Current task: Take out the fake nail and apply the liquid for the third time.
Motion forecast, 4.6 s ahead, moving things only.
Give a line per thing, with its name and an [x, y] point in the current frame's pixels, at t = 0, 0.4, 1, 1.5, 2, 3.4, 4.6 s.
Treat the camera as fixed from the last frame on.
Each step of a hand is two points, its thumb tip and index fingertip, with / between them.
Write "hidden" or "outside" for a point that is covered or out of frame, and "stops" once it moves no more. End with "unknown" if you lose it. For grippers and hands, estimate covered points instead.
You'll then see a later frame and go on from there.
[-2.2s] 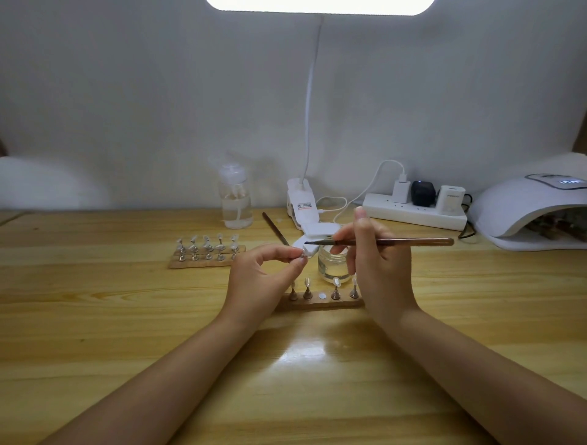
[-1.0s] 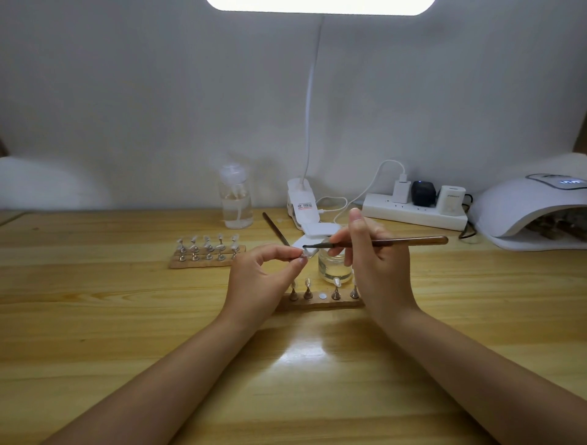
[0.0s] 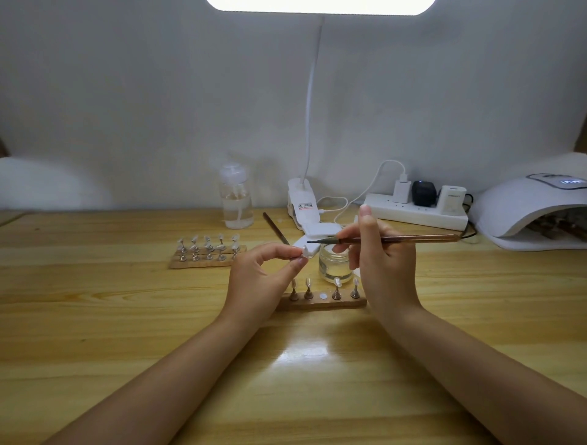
left hand: [308, 258]/[309, 253] [308, 258]/[308, 252] [308, 258]/[308, 254] [307, 258]/[309, 254] [305, 256]/[308, 250] [303, 256]/[311, 244] [305, 257]/[311, 239]
right hand: [363, 205]/[336, 234] [366, 208]/[339, 246] stops

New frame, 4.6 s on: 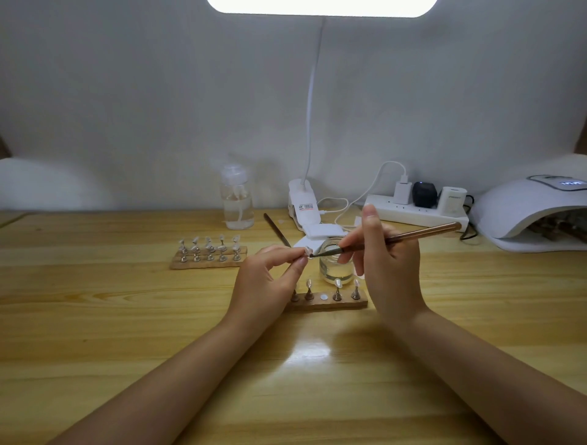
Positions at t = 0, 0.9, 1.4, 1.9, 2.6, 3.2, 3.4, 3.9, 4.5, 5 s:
copper-handled nail brush: [387, 240] [382, 239] [384, 239] [386, 240] [381, 243] [381, 241] [386, 240] [418, 232] [427, 242] [429, 241]
fake nail on metal peg: [306, 252] [308, 254] [308, 254] [308, 254] [305, 255] [306, 254] [305, 253] [309, 251] [328, 288] [319, 287]
left hand: [305, 257]/[312, 240] [305, 258]/[312, 244] [306, 258]/[312, 243] [306, 260]/[313, 244] [308, 259]/[310, 243] [310, 258]/[312, 243] [309, 258]/[312, 244] [317, 258]/[321, 248] [333, 291]/[331, 265] [340, 299]/[335, 259]
right hand: [369, 209]/[337, 244] [361, 208]/[333, 236] [361, 206]/[335, 236] [365, 208]/[335, 238] [362, 212]/[332, 237] [362, 210]/[332, 237] [369, 208]/[337, 245] [413, 197]/[376, 237] [426, 212]/[393, 239] [427, 212]/[393, 238]

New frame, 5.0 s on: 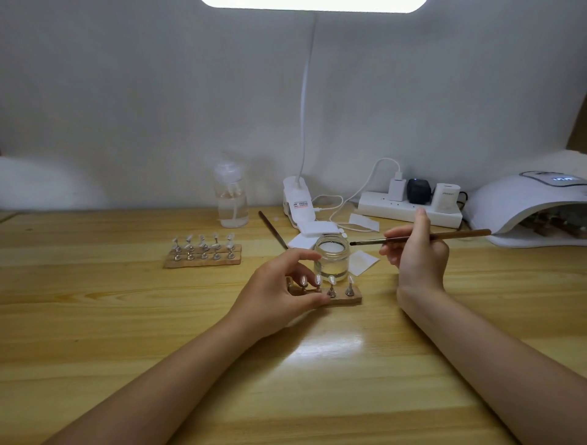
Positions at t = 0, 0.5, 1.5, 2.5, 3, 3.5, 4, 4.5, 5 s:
copper-handled nail brush: [421, 238] [419, 238] [415, 236] [350, 212] [380, 200] [397, 200] [416, 206] [379, 242] [376, 250]
fake nail on metal peg: [331, 288] [331, 288] [327, 286] [300, 253] [303, 254] [303, 254] [301, 253] stops
single-row wooden nail holder: [319, 299] [308, 297] stops
left hand: [333, 296]/[328, 256] [320, 295]/[319, 250] [329, 285]/[327, 285] [304, 262]/[309, 255] [305, 264]/[310, 256] [304, 263]/[309, 256] [303, 263]/[308, 254] [299, 260]/[303, 251] [297, 259]/[303, 252]
right hand: [419, 209]/[386, 234] [417, 209]/[385, 234] [409, 207]/[379, 234] [314, 213]/[338, 224] [347, 187]/[362, 212] [370, 183]/[379, 209] [391, 180]/[395, 209] [340, 216]/[328, 233] [343, 216]/[324, 242]

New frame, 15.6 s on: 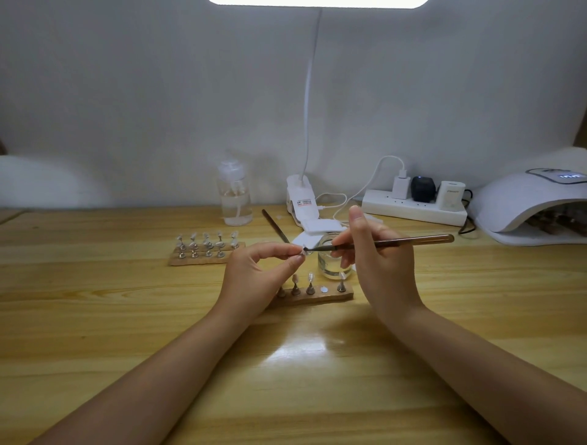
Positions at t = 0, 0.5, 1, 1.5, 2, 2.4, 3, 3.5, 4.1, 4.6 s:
right hand: [354, 209]/[330, 241] [348, 212]/[325, 241] [347, 212]/[326, 238] [350, 208]/[329, 235] [359, 207]/[336, 236] [358, 211]/[333, 246] [351, 210]/[328, 235] [368, 207]/[339, 242] [361, 209]/[333, 243] [366, 208]/[337, 242]

